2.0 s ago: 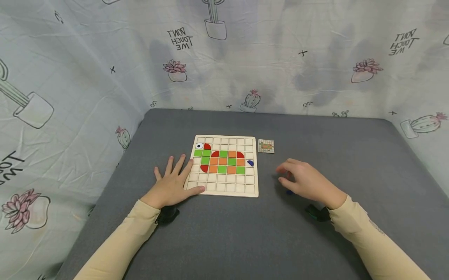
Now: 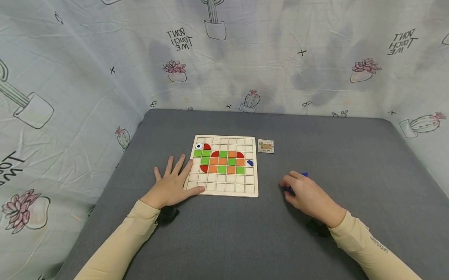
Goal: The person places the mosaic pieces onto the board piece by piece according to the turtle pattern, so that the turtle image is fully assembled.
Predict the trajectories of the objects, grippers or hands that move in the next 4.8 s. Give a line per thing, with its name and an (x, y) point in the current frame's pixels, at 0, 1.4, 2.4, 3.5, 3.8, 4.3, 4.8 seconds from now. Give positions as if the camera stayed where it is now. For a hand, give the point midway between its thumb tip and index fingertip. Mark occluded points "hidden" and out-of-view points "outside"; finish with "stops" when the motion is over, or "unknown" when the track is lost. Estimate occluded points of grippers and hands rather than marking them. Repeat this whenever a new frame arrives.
blue semicircle mosaic piece: (288, 189) (243, 177) (211, 176) (211, 180) stops
right hand: (283, 192) (236, 182) (204, 179) (209, 179) (223, 177) (251, 177) (278, 173)

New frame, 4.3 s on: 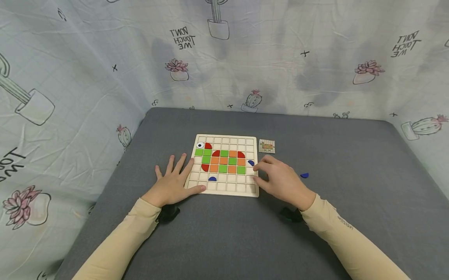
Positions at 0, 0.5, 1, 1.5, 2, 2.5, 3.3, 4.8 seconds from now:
blue semicircle mosaic piece: (304, 176) (304, 176) (304, 176) (305, 178) (307, 179) (310, 179) (308, 177) (255, 176)
right hand: (253, 177) (279, 174) (296, 174) (297, 181) (299, 180) (303, 181) (304, 181) (252, 180)

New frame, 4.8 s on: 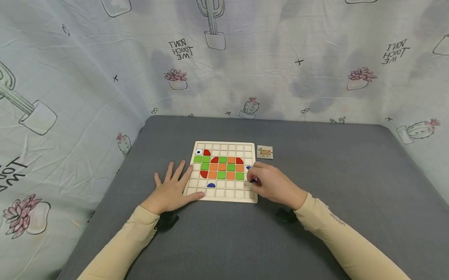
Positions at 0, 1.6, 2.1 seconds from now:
blue semicircle mosaic piece: (253, 180) (231, 183) hidden
right hand: (250, 185) (226, 188) (223, 182)

